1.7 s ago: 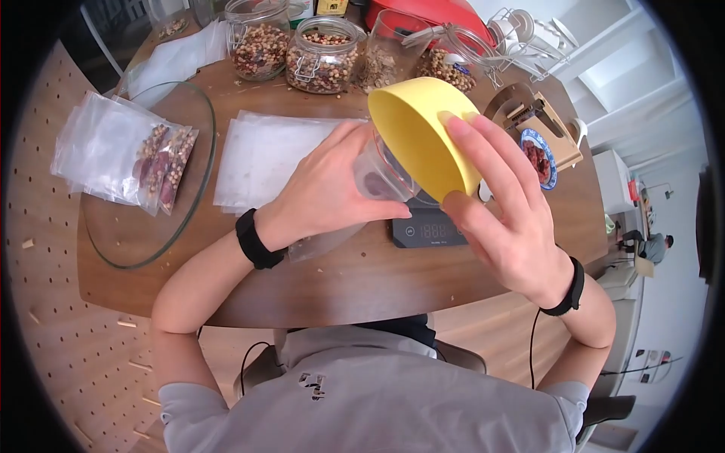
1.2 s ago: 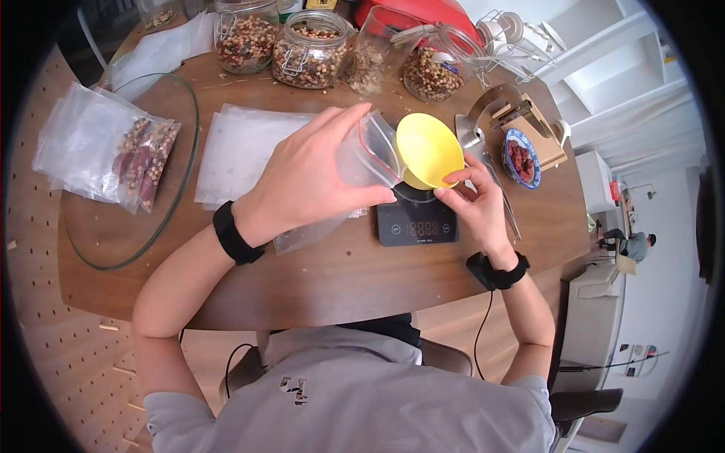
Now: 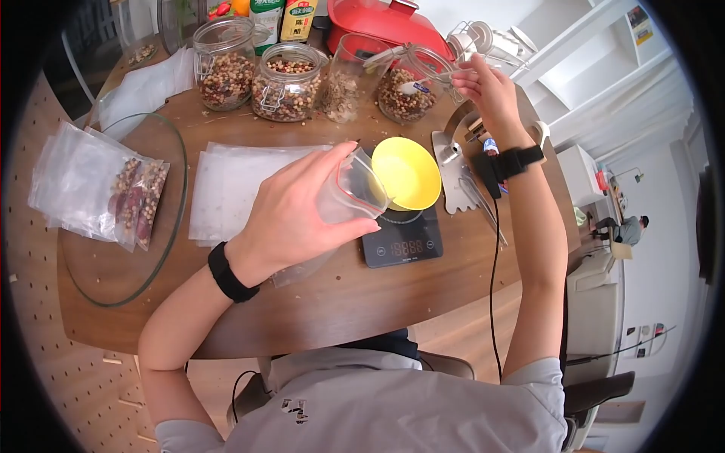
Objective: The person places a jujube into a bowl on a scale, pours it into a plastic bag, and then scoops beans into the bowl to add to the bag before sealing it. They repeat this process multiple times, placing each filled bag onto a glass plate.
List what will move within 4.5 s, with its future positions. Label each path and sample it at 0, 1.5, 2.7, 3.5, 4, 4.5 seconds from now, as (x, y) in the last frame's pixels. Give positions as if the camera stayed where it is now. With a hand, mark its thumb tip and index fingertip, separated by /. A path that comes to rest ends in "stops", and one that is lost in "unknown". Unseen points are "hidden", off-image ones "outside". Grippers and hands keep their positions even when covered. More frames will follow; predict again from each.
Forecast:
yellow bowl: (406, 174) (406, 174) (406, 174) (406, 174) (419, 180) (392, 154)
long white spoon: (439, 79) (466, 168) (369, 71) stops
right hand: (474, 54)/(459, 64) (505, 192)/(486, 186) (468, 175)/(471, 168) (393, 313)/(400, 278) (429, 211)/(444, 197) (417, 214)/(430, 187)

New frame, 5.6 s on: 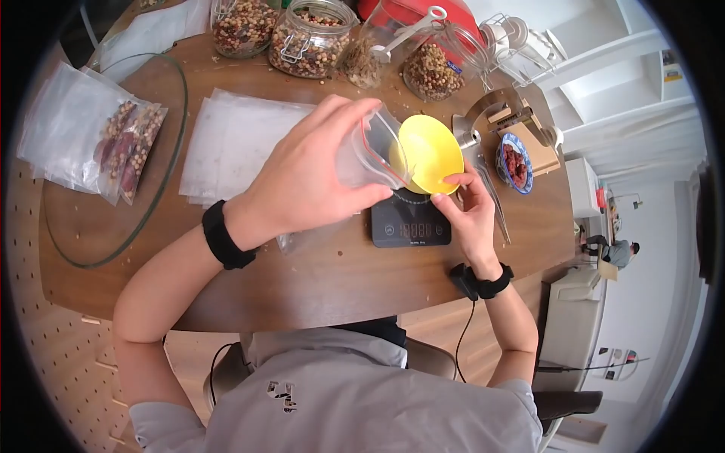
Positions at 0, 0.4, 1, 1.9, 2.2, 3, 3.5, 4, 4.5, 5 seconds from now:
clear zip plastic bag: (358, 165) (366, 174) (369, 175) (369, 179) (370, 180) (373, 184) (374, 184) (373, 185) (368, 185) (367, 185)
long white spoon: (408, 33) (408, 33) (412, 28) (387, 37) (385, 34) (390, 38) (402, 33) (434, 25) (517, 71) (518, 140)
left hand: (373, 189)/(378, 101) (376, 199)/(388, 111) (378, 199)/(388, 115) (377, 202)/(387, 118) (380, 205)/(389, 120) (381, 209)/(391, 126) (380, 208)/(391, 125) (381, 212)/(397, 124) (376, 211)/(396, 123) (375, 209)/(397, 122)
right hand: (437, 194)/(452, 175) (432, 44)/(435, 40) outside/(449, 14) outside/(409, 8) outside/(404, 2) outside/(408, 8) (440, 2)/(437, 12) (494, 19)/(480, 22) (584, 93)/(567, 89) (570, 159)/(554, 155)

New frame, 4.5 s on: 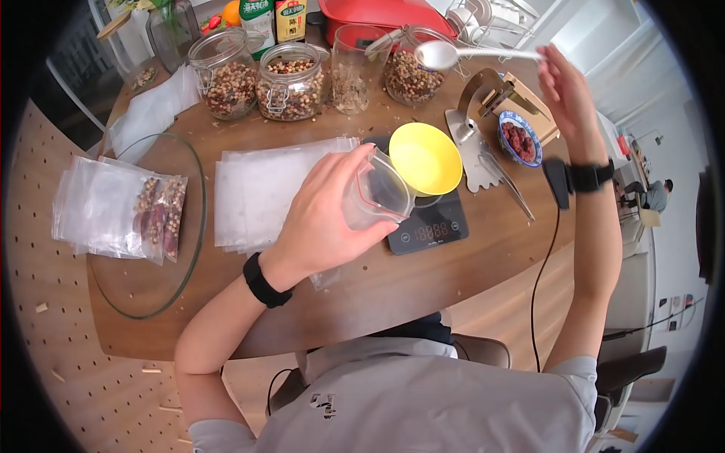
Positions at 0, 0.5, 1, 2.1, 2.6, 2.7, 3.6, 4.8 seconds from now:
yellow bowl: (425, 160) (425, 160) (425, 160) (425, 160) (431, 163) (432, 156) (403, 144) (422, 163)
clear zip plastic bag: (365, 204) (364, 205) (364, 202) (347, 206) (347, 203) (350, 202) (346, 200) (340, 188)
long white spoon: (478, 52) (491, 122) (318, 50) (319, 58) stops
left hand: (380, 224)/(372, 145) (379, 223)/(374, 143) (379, 222)/(371, 138) (354, 222)/(359, 151) (366, 219)/(357, 153) (366, 217)/(355, 151) (373, 208)/(350, 127) (357, 204)/(343, 119)
right hand: (548, 48)/(532, 50) (546, 122)/(531, 123) (327, 45)/(323, 37) (420, 289)/(435, 264) (446, 198)/(459, 180) (447, 198)/(462, 179) (445, 201)/(439, 214) (389, 108)/(393, 70)

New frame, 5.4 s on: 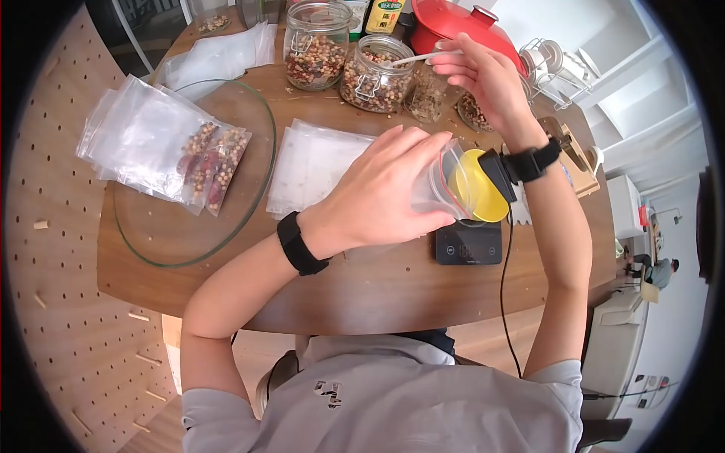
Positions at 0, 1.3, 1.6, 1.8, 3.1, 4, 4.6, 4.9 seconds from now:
yellow bowl: (480, 187) (480, 187) (480, 187) (480, 187) (480, 187) (493, 209) (514, 215) (506, 204)
clear zip plastic bag: (436, 190) (433, 197) (432, 197) (428, 192) (432, 196) (431, 204) stops
long white spoon: (417, 57) (524, 221) (540, 147) (461, 30) (342, 24) stops
left hand: (437, 214)/(448, 133) (434, 221)/(455, 144) (432, 218)/(458, 142) (433, 217)/(452, 138) (429, 215)/(457, 144) (428, 224)/(455, 158) (432, 225)/(455, 158) (435, 231)/(454, 163)
right hand: (459, 36)/(438, 47) (560, 255)/(549, 242) (604, 184)/(584, 179) (553, 29)/(528, 43) (478, 301)/(500, 290) (499, 244)/(517, 233) (514, 259)/(540, 241) (511, 252)/(540, 224)

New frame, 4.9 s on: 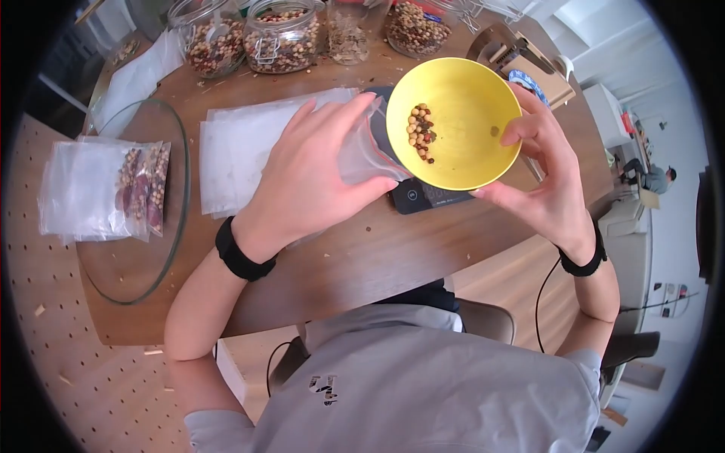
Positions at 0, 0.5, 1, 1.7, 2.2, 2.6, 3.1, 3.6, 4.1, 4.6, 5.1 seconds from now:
yellow bowl: (454, 125) (422, 81) (448, 69) (441, 118) stops
clear zip plastic bag: (362, 156) (352, 137) (361, 139) (342, 133) (335, 114) (341, 120) (339, 119) (343, 122) (348, 129) (352, 136) (354, 137)
long white spoon: (215, 16) (215, 16) (215, 16) (215, 16) (215, 16) outside outside outside outside (490, 144) (460, 6)
left hand: (376, 181)/(373, 95) (374, 158)/(340, 65) (381, 164)/(345, 63) (375, 157)/(341, 47) (358, 142)/(327, 33) (363, 149)/(334, 45) (361, 147)/(330, 44) (367, 154)/(339, 46) (367, 156)/(352, 52) (372, 161)/(358, 62) (366, 158)/(360, 58)
right hand: (478, 184)/(506, 140) (469, 147)/(456, 104) (486, 146)/(514, 75) (454, 156)/(475, 135) (390, 6)/outside outside outside outside (539, 15)/(495, 4) (537, 166)/(518, 156) (542, 31)/(512, 34)

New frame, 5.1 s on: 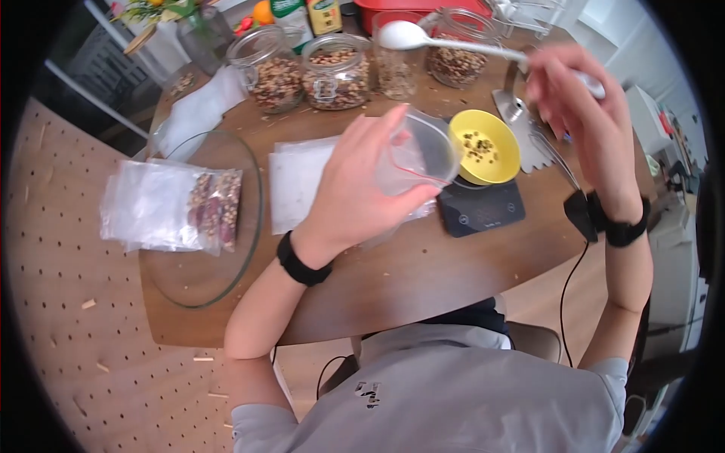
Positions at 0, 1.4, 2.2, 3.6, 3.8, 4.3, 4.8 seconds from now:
yellow bowl: (484, 147) (484, 147) (489, 156) (460, 124) (497, 94) (478, 145) (505, 124)
clear zip plastic bag: (408, 170) (405, 169) (409, 170) (401, 171) (405, 171) (411, 148) (453, 106)
long white spoon: (481, 49) (264, 46) stops
left hand: (419, 188)/(408, 102) (413, 188)/(409, 108) (413, 191)/(409, 111) (427, 186)/(404, 121) (421, 189)/(403, 107) (432, 166)/(394, 67) (479, 115)/(383, 19)
right hand: (549, 62)/(527, 69) (514, 256)/(531, 247) (504, 196)/(517, 179) (504, 180)/(508, 180) (524, 159)/(536, 135) (495, 181)/(507, 147) (461, 144)/(441, 114)

